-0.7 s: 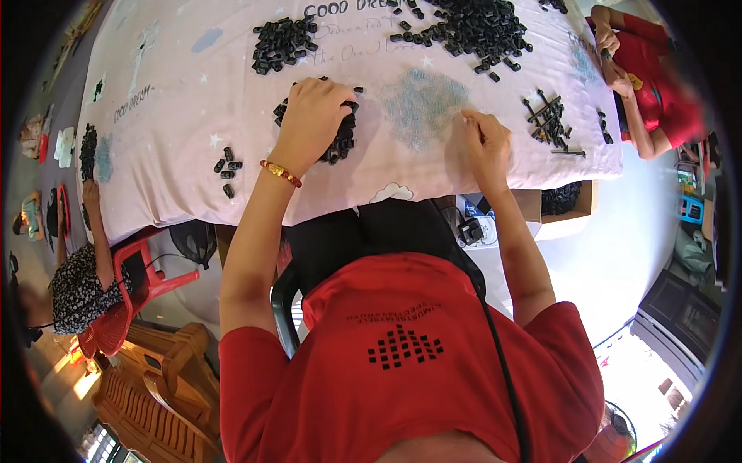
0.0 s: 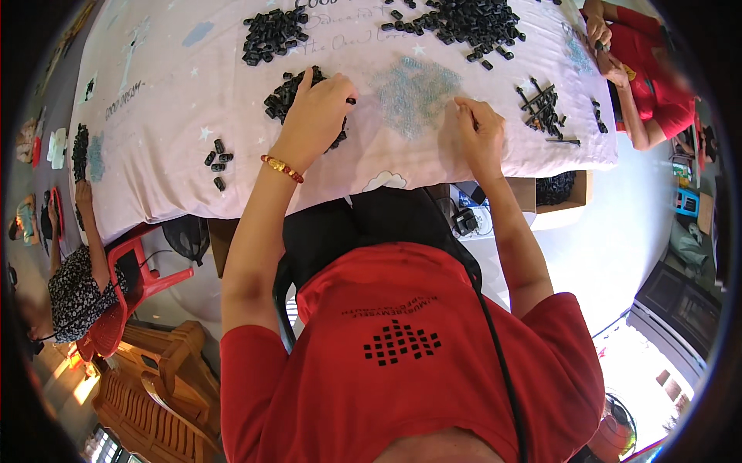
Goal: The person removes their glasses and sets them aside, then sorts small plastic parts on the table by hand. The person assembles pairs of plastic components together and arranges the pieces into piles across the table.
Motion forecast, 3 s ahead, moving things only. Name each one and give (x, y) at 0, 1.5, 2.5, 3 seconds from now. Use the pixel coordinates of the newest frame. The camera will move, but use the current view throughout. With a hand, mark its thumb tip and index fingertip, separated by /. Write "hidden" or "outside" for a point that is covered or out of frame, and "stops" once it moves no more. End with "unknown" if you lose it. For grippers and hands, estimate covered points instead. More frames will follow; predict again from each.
small black plastic cap: (350, 101) (377, 141) stops
left hand: (348, 106)/(349, 98) (381, 149)/(378, 137) stops
right hand: (463, 108)/(460, 101) (391, 110)/(389, 75) (390, 101)/(390, 67) (386, 101)/(384, 67)

